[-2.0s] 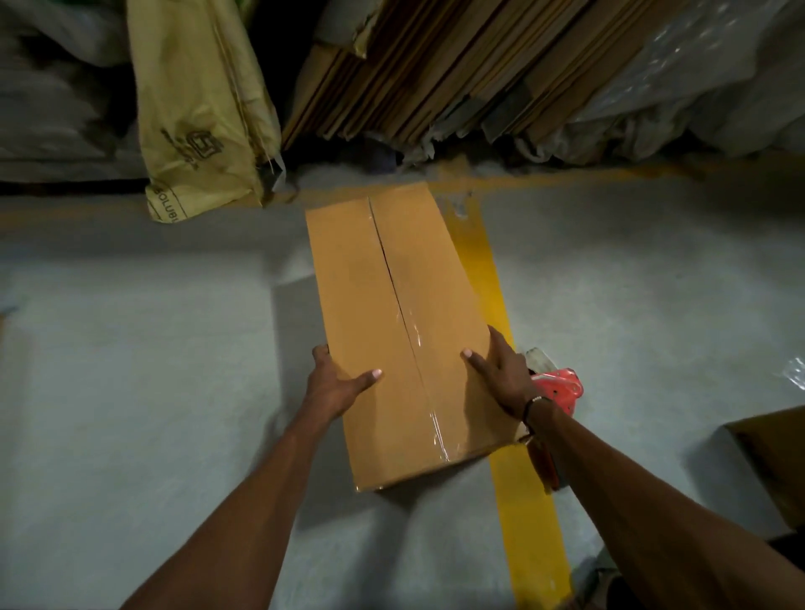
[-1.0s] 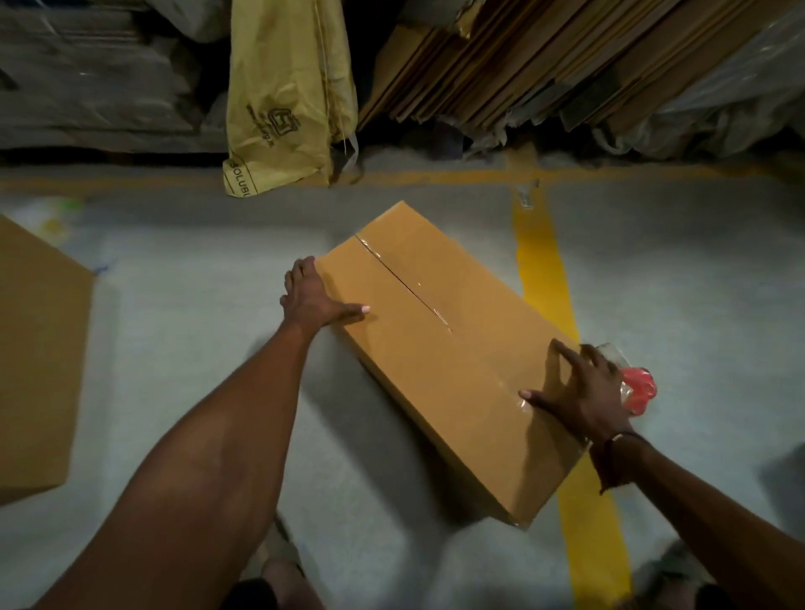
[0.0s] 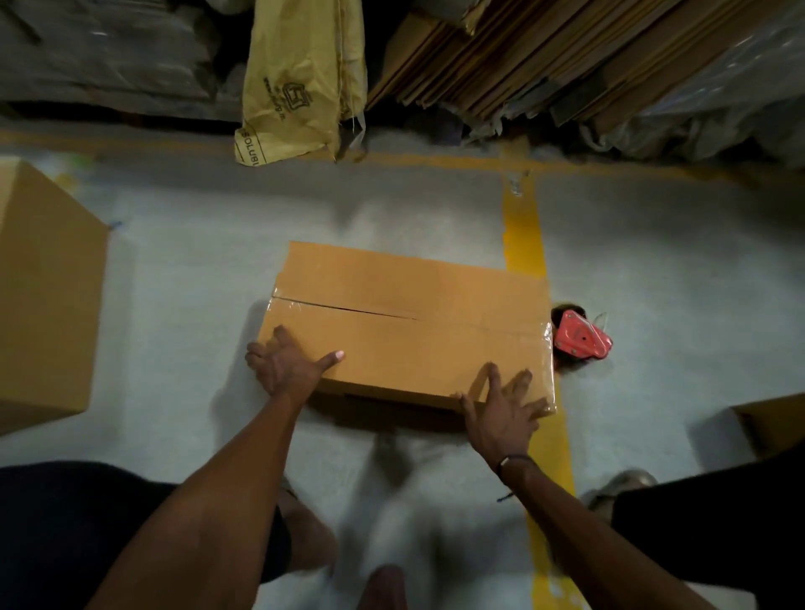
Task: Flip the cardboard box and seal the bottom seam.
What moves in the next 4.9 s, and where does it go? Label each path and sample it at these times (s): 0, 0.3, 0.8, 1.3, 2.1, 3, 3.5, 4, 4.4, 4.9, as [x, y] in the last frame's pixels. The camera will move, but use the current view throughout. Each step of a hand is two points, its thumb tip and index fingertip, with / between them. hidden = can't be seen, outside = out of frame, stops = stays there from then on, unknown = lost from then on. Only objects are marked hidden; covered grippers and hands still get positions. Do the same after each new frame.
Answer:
brown cardboard box: [409, 325] [408, 350] [425, 382] [454, 358] [499, 321] [503, 293] stops
red tape dispenser: [579, 336] [579, 336] [579, 336] [579, 336] [579, 336] [579, 336] [613, 316] [640, 301] [652, 276] [738, 336]
left hand: [344, 354]/[278, 334] [341, 405]/[272, 391] [374, 479]/[291, 463] [438, 497]/[384, 480] [446, 420]/[430, 380] [549, 353]/[554, 328] [550, 361]/[553, 336] [550, 362]/[556, 337] [550, 349]/[557, 331] [474, 345]/[484, 346]
right hand: [462, 393]/[495, 366] [463, 409]/[489, 370] [456, 445]/[509, 438] [487, 424]/[530, 387] [506, 431]/[525, 415] [604, 306]/[603, 310] unknown

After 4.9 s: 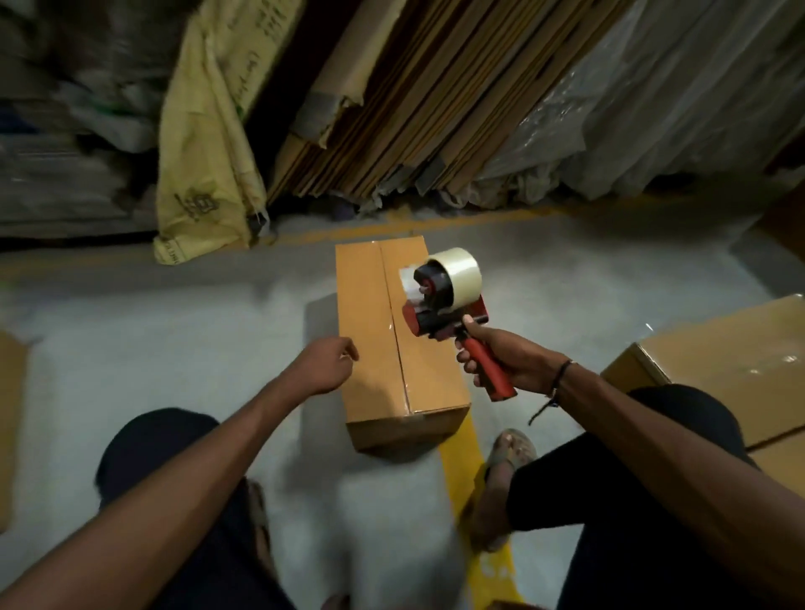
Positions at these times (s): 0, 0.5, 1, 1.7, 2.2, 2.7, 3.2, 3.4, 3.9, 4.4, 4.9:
red tape dispenser: [449, 308] [438, 374] [447, 403] [421, 396] [429, 388] [425, 397] [423, 402] [414, 401] [409, 401] [477, 383] [481, 383]
left hand: [341, 360]/[353, 361] [378, 395]/[396, 423] [375, 460]/[388, 458] [372, 440]/[380, 434] [334, 424]/[335, 438] [331, 419]/[339, 430] [342, 425]/[341, 444] [328, 442]/[328, 434] [362, 414]/[349, 418] [373, 412]/[355, 395] [443, 390]/[444, 385]
right hand: [465, 316]/[460, 346] [472, 385]/[472, 434] [487, 397]/[466, 458] [445, 363]/[460, 418] [449, 368]/[465, 406] [447, 376]/[453, 401] [454, 398]/[453, 378] [436, 371]/[455, 406] [436, 375]/[430, 358] [495, 356]/[511, 377] [499, 356]/[521, 382]

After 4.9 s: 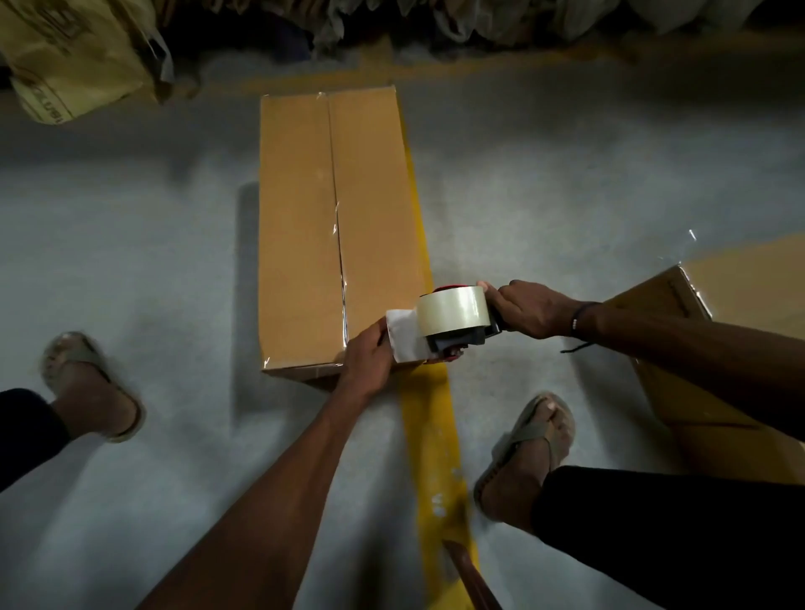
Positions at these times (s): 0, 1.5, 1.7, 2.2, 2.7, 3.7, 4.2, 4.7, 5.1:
red tape dispenser: [450, 321] [459, 312] [458, 305] [473, 287] [467, 317] stops
left hand: [396, 327]/[401, 317] [471, 293]/[431, 305] [472, 289]/[418, 304] [425, 325]/[407, 317] [411, 334]/[416, 321] [393, 328]/[391, 330] [360, 354]/[368, 342] [344, 375]/[353, 336] [285, 373]/[294, 329]
right hand: [480, 286]/[508, 322] [489, 287]/[511, 311] [490, 278]/[515, 306] [489, 307]/[502, 314] [459, 353]/[467, 361] [420, 306]/[427, 309] [375, 354]/[381, 344] [352, 372]/[361, 342] [355, 358]/[352, 327]

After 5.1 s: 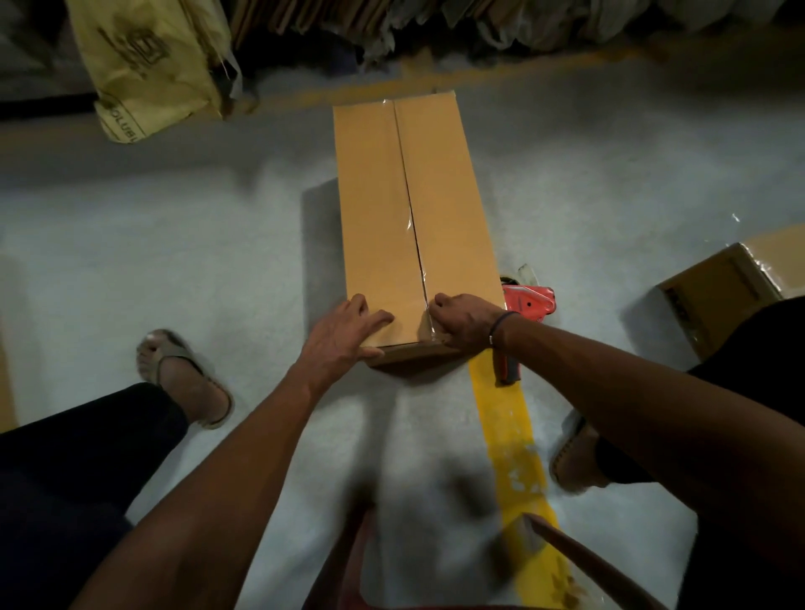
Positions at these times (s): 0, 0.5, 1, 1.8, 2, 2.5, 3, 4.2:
left hand: [383, 352]/[390, 312] [363, 358]/[374, 321] [337, 367]/[364, 327] [372, 357]/[350, 304] [385, 359]/[349, 300] [366, 360]/[351, 300] [406, 337]/[348, 317] [375, 264]/[355, 235]
right hand: [444, 337]/[437, 311] [446, 335]/[438, 319] [444, 337]/[435, 317] [445, 335]/[435, 318] [445, 334]/[436, 319] [445, 335]/[435, 319] [423, 323]/[446, 306] [376, 250]/[401, 214]

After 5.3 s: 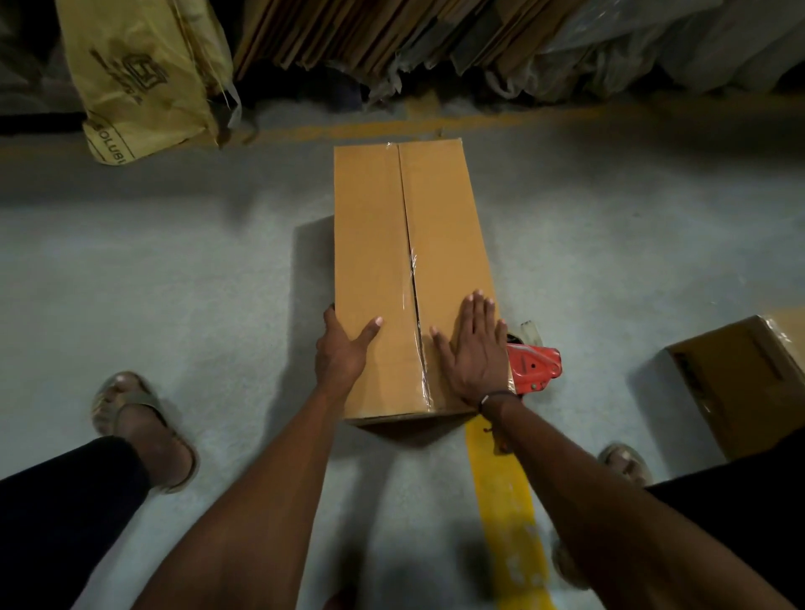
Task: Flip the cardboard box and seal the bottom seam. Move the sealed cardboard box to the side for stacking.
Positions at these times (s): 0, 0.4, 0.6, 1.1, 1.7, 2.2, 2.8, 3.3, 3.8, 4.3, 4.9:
brown cardboard box: [414, 277] [417, 284] [404, 282] [413, 173] outside hidden outside outside outside outside outside
left hand: [381, 316]/[338, 306] [384, 322]/[345, 304] [369, 329]/[325, 304] [318, 317]/[234, 241] outside/[664, 340] unknown
right hand: [438, 328]/[473, 298] [455, 294]/[478, 278] [447, 298]/[474, 277] [533, 274]/[580, 175] unknown

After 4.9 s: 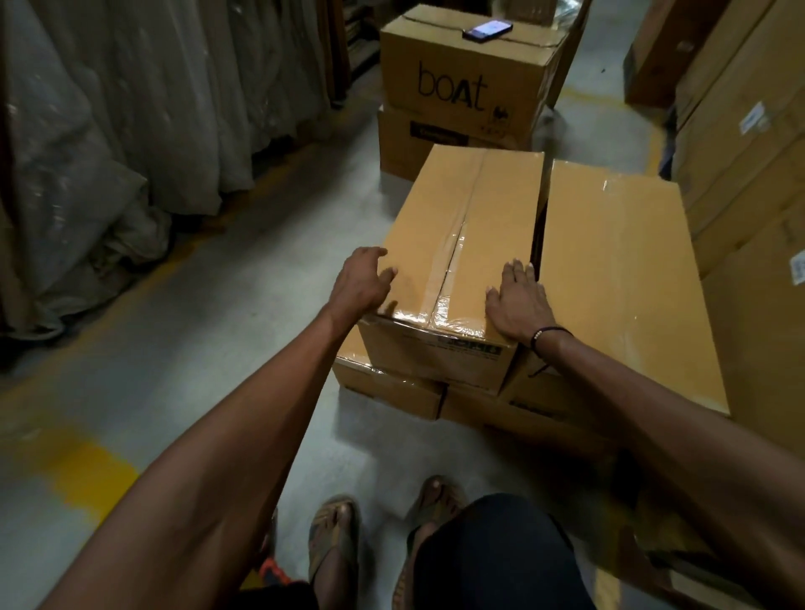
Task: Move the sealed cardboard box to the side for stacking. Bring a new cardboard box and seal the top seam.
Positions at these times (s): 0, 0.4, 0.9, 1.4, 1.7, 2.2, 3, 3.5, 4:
left hand: [396, 268]/[383, 251] [257, 298]/[256, 289] outside unknown
right hand: [493, 288]/[513, 263] [411, 293]/[424, 268] outside/[52, 434] unknown

